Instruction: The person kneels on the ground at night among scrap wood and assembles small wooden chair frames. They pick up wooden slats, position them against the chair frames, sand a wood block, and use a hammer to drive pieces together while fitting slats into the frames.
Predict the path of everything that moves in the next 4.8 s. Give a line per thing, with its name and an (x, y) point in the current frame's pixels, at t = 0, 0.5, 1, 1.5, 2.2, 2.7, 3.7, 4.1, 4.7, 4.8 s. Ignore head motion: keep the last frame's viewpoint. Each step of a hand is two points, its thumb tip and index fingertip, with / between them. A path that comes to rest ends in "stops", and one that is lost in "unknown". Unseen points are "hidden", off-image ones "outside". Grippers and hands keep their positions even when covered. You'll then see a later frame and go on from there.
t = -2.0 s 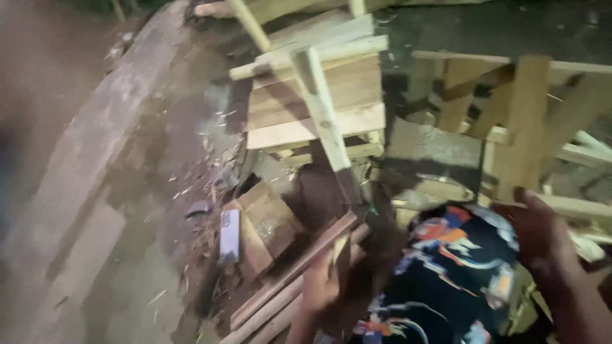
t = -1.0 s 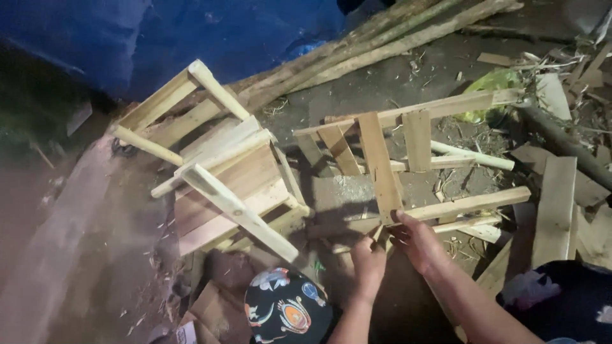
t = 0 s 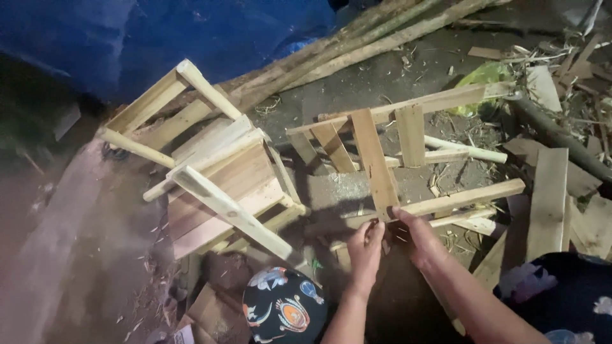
short pale wood block: (381, 235) (384, 233) (382, 232) (404, 226) (421, 228) (421, 227) (402, 230) (402, 232) (437, 248) (437, 248)
long narrow wooden rail: (454, 200) (453, 200) (455, 200) (457, 199) (453, 200) (454, 199) (476, 199) (472, 199) stops
left hand: (382, 225)/(383, 222) (382, 222)/(384, 230) (380, 225)/(384, 236) (371, 218)/(383, 217) (376, 214)/(384, 214) (379, 211)/(384, 213) (389, 212)/(378, 207) (387, 213)/(389, 208) (381, 211)/(382, 210) (380, 211)/(382, 210)
right hand: (395, 209)/(387, 213) (388, 206)/(387, 212) (387, 207)/(387, 213) (399, 210)/(389, 216) (392, 211)/(391, 213) (403, 223)/(411, 222) (418, 213)/(422, 206) stops

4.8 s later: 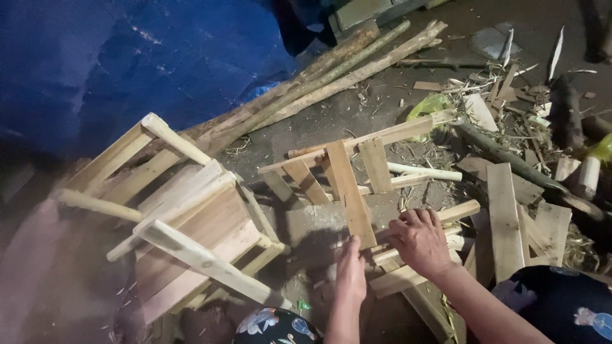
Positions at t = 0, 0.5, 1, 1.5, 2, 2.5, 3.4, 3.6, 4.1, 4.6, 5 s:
long flat brown slat: (351, 194) (352, 194) (349, 195) (350, 197) (350, 189) (350, 189) (351, 188) (352, 188) (351, 190) (372, 186) (394, 181)
long narrow wooden rail: (430, 221) (433, 218) (433, 220) (434, 222) (430, 224) (427, 228) (424, 228) (426, 226) (425, 225) (425, 227) (419, 232)
left hand: (353, 239)/(355, 236) (356, 239)/(358, 237) (357, 240)/(361, 236) (357, 243)/(365, 240) (358, 239)/(367, 233) (351, 234)/(366, 233) (355, 233)/(365, 231) (357, 236)/(367, 233) (349, 233)/(364, 232) (353, 232)/(371, 230) (361, 232)/(374, 231)
right hand: (389, 239)/(394, 230) (379, 247)/(378, 228) (379, 252)/(379, 230) (378, 253)/(379, 230) (378, 250)/(367, 231) (369, 248)/(362, 234) (369, 237)/(364, 219) (377, 231)/(372, 215) (378, 232)/(375, 214) (411, 234)/(398, 230) (440, 242)/(421, 231)

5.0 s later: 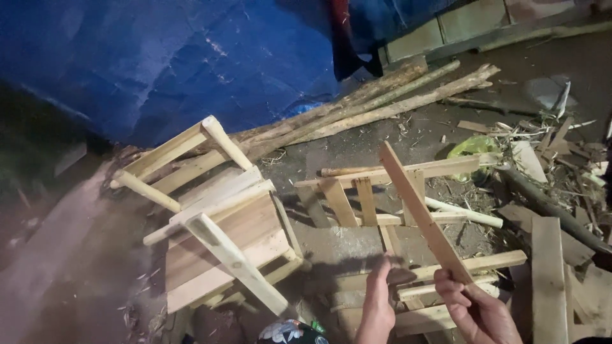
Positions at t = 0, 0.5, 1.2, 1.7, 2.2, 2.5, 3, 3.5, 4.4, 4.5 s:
long flat brown slat: (426, 213) (425, 223) (398, 227) (389, 231) (380, 223) (378, 222) (377, 217) stops
left hand: (387, 259)/(400, 260) (386, 261)/(384, 253) (413, 241)/(400, 222) (391, 243)/(393, 222) (381, 241)/(376, 224) (373, 232)/(371, 216) (372, 228)/(369, 212) (376, 227)/(367, 212) (392, 235)/(373, 228) (395, 240)/(378, 232)
right hand: (469, 283)/(448, 268) (471, 299)/(447, 284) (437, 289)/(419, 270) (430, 284)/(422, 268) (402, 282)/(405, 257) (390, 284)/(396, 255) (388, 282)/(393, 252) (396, 281)/(396, 249) (405, 279)/(405, 247) (405, 280)/(405, 249)

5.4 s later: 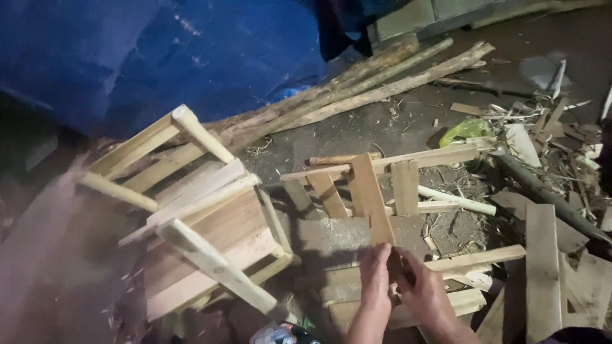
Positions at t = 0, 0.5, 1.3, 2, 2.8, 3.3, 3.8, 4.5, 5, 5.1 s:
long flat brown slat: (374, 204) (375, 203) (361, 198) (349, 200) (331, 202) (356, 205) (363, 203) (355, 203) (338, 208) (339, 209)
long narrow wooden rail: (454, 262) (451, 261) (419, 247) (400, 248) (379, 249) (410, 258) (418, 253) (413, 254) (398, 256) (399, 257)
cracked thin wooden slat: hidden hidden hidden hidden (540, 266) (560, 269) (611, 286) stops
short wide pinkish board: hidden hidden hidden hidden hidden hidden (573, 280) (573, 280) (567, 258) (565, 260)
left hand: (386, 246)/(388, 251) (385, 248)/(388, 251) (358, 234)/(366, 242) (350, 232)/(347, 231) (330, 244)/(331, 233) (354, 239)/(359, 240) (364, 234)/(364, 237) (354, 238)/(359, 239) (338, 242)/(341, 241) (338, 240)/(342, 241)
right hand: (400, 279)/(395, 250) (396, 282)/(397, 248) (439, 297)/(437, 272) outside (565, 303)/(579, 299) (593, 299)/(605, 296) outside (553, 294)/(568, 277) (531, 266)/(547, 269) (530, 270)/(545, 271)

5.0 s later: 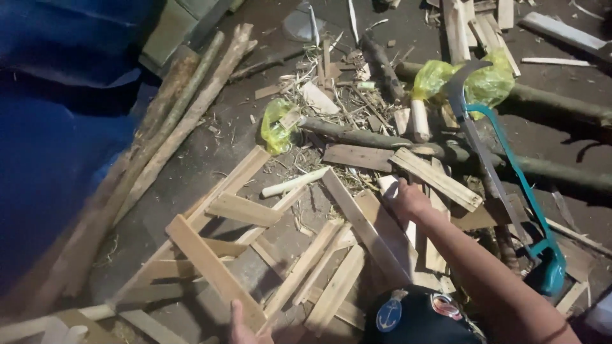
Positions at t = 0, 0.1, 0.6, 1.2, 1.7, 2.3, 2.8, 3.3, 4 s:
long flat brown slat: (216, 271) (217, 272) (222, 267) (227, 265) (229, 264) (227, 266) stops
long narrow wooden rail: (301, 268) (302, 269) (306, 266) (312, 267) (312, 270) (312, 275) (313, 275) (313, 272) (308, 273)
short wide pinkish board: (395, 201) (395, 203) (394, 223) outside outside outside outside outside outside
left hand: (235, 306)/(241, 299) (234, 306)/(242, 298) (239, 302)/(249, 294) (247, 294)/(256, 282) (248, 297)/(255, 285) (248, 297)/(257, 288) (246, 301)/(253, 288) (244, 300)/(251, 289) (240, 299)/(247, 288)
right hand: (394, 200)/(405, 193) (396, 203)/(405, 196) (408, 183)/(401, 167) (353, 330)/(344, 309) (321, 335)/(315, 330) outside/(302, 338) (322, 325)/(315, 311) (321, 319)/(311, 306) (316, 323)/(310, 311)

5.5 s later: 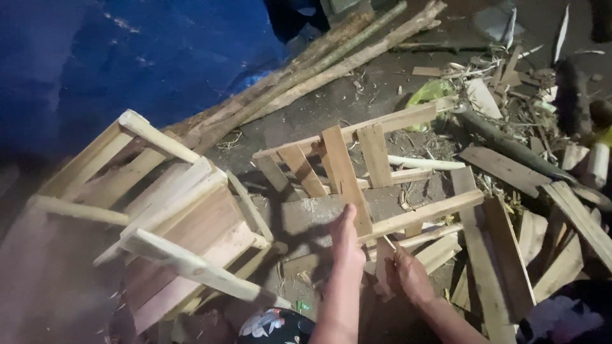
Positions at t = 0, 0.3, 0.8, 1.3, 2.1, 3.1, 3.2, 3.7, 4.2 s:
long narrow wooden rail: (417, 215) (416, 213) (415, 217) (418, 217) (420, 220) (420, 220) (421, 222) stops
right hand: (396, 256)/(391, 247) (391, 257)/(388, 245) (384, 257)/(383, 251) (380, 271)/(384, 274) (384, 268)/(386, 267) (387, 272)/(386, 272) (388, 276)/(391, 278) (398, 272)/(401, 268) (387, 261)/(391, 263)

